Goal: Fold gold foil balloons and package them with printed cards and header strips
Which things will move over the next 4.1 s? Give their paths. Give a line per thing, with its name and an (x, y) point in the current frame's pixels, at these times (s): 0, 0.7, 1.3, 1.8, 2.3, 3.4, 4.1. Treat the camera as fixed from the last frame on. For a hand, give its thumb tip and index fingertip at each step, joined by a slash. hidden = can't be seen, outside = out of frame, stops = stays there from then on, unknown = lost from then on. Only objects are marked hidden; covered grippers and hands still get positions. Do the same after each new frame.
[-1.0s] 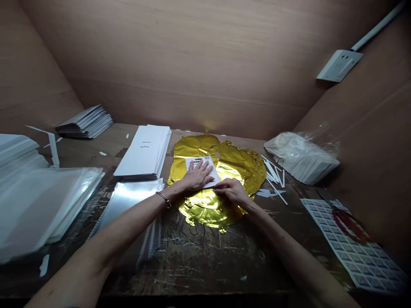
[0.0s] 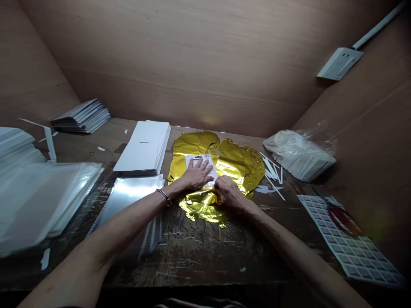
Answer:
left hand: (213, 178)/(212, 167) (214, 177)/(213, 173) (212, 186)/(212, 188) (211, 176)/(213, 174) (211, 178)/(214, 176) (210, 179)/(213, 175) (209, 180)/(211, 178)
right hand: (215, 189)/(215, 190) (223, 188)/(220, 187) (219, 190)/(218, 190) (219, 189)/(217, 188) (216, 190)/(214, 188) (218, 190)/(216, 191) (259, 179)/(252, 175)

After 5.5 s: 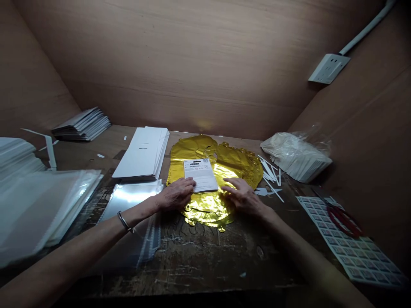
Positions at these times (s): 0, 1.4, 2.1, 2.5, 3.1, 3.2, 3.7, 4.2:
clear packet with printed white card: (200, 175) (198, 171) (198, 172) (193, 154) (75, 150) stops
left hand: (191, 195)/(191, 198) (208, 196)/(208, 192) (209, 194)/(208, 193) (201, 174)/(204, 165) (207, 200)/(207, 185) (214, 207)/(215, 193) (205, 194)/(212, 198) (196, 185)/(200, 190)
right hand: (230, 193)/(224, 188) (216, 190)/(211, 189) (219, 188)/(211, 186) (218, 188)/(213, 183) (217, 191)/(213, 184) (223, 187)/(219, 180) (253, 182)/(240, 172) (256, 189)/(243, 187)

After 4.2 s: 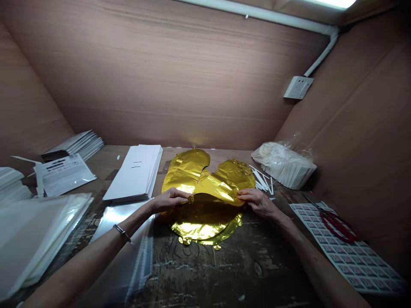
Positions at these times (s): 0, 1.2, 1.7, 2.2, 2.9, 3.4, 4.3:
gold foil balloon: (207, 184) (189, 184) (181, 185) (181, 192) (186, 189) (191, 178) (181, 166)
left hand: (188, 202)/(193, 207) (184, 204)/(183, 205) (188, 221)/(181, 222) (181, 237)/(191, 217) (190, 203)/(194, 196) (183, 178)/(188, 173) (169, 156)/(169, 158)
right hand: (248, 200)/(237, 199) (191, 161)/(187, 162) (193, 191)/(191, 179) (197, 194)/(194, 182) (207, 198)/(199, 198) (209, 178)/(208, 183) (218, 164)/(217, 167)

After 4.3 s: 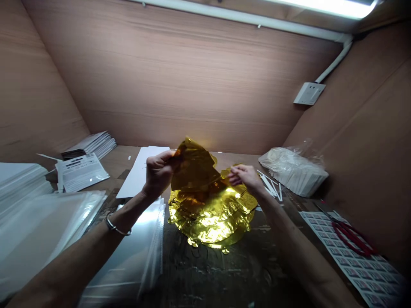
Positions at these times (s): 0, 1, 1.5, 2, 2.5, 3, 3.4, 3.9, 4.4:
gold foil balloon: (196, 169) (191, 145) (192, 158) (205, 208) (208, 215) (206, 215) (208, 216) (209, 214) (203, 211)
left hand: (185, 159)/(184, 161) (167, 119)/(167, 112) (168, 129)/(161, 127) (186, 163)/(180, 162) (206, 202)/(203, 186) (207, 207)/(206, 189) (208, 207)/(204, 190) (207, 204)/(201, 188) (194, 191)/(184, 180)
right hand: (229, 168)/(227, 171) (227, 178)/(228, 180) (227, 178)/(229, 177) (227, 219)/(222, 204) (228, 226)/(222, 210) (193, 184)/(187, 179) (197, 168)/(194, 161) (199, 172)/(204, 173) (194, 176)/(195, 169)

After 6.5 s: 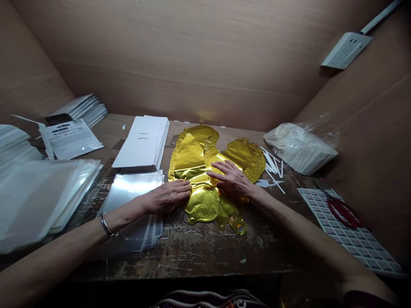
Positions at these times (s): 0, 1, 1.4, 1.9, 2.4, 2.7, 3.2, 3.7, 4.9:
gold foil balloon: (203, 178) (206, 176) (207, 182) (207, 182) (209, 180) (210, 182) (208, 180) (205, 187) (202, 179)
left hand: (183, 198)/(195, 198) (186, 193)/(196, 190) (187, 186)/(195, 186) (199, 200)/(205, 198) (208, 223)/(203, 206) (208, 227)/(204, 208) (204, 218)/(204, 207) (208, 226)/(202, 206) (201, 187)/(206, 177)
right hand: (218, 183)/(207, 174) (224, 178)/(221, 176) (225, 192)/(226, 191) (226, 190)/(222, 184) (236, 194)/(226, 185) (236, 212)/(226, 211) (226, 212)/(220, 212) (205, 143)/(209, 148) (211, 173)/(203, 174)

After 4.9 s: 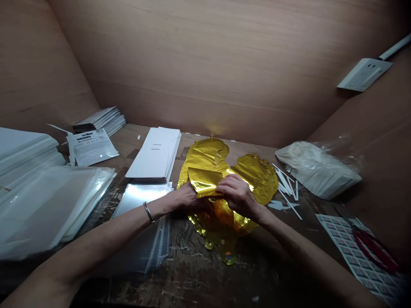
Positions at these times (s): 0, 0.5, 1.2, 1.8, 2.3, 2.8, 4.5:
gold foil balloon: (213, 197) (210, 203) (211, 211) (211, 210) (216, 214) (215, 213) (212, 184)
left hand: (211, 205)/(216, 194) (201, 199)/(200, 201) (222, 204)/(222, 183) unknown
right hand: (223, 192)/(215, 193) (226, 223)/(218, 221) (223, 235)/(214, 232) (224, 252)/(213, 235) (215, 183)/(215, 180) (213, 181)/(213, 179) (219, 185)/(217, 185)

